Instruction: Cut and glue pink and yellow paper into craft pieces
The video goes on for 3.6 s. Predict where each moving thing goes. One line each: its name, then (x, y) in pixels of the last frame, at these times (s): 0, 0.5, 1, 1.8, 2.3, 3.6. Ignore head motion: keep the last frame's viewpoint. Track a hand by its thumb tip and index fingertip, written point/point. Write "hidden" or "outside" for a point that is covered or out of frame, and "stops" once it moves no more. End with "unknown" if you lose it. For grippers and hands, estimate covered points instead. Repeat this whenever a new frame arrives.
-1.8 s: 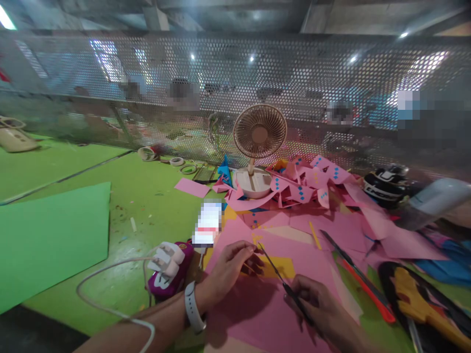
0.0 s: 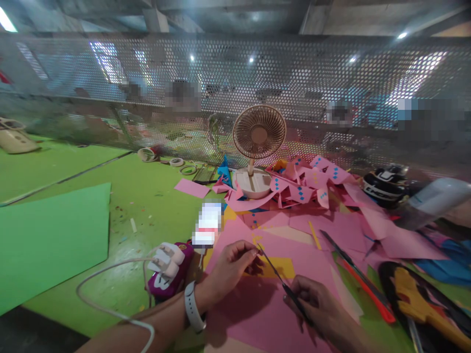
black-handled scissors: (286, 287) (286, 287) (286, 284) (329, 243) (334, 247) (307, 237)
left hand: (260, 251)/(261, 256) (260, 250)/(262, 256) (259, 249)/(260, 254) (276, 288)/(283, 265) (281, 334)/(291, 285) (279, 342)/(285, 289)
right hand: (281, 295)/(293, 306) (281, 293)/(292, 305) (281, 289)/(291, 301) (329, 257)/(332, 262) (331, 252)/(331, 254) (312, 244)/(316, 243)

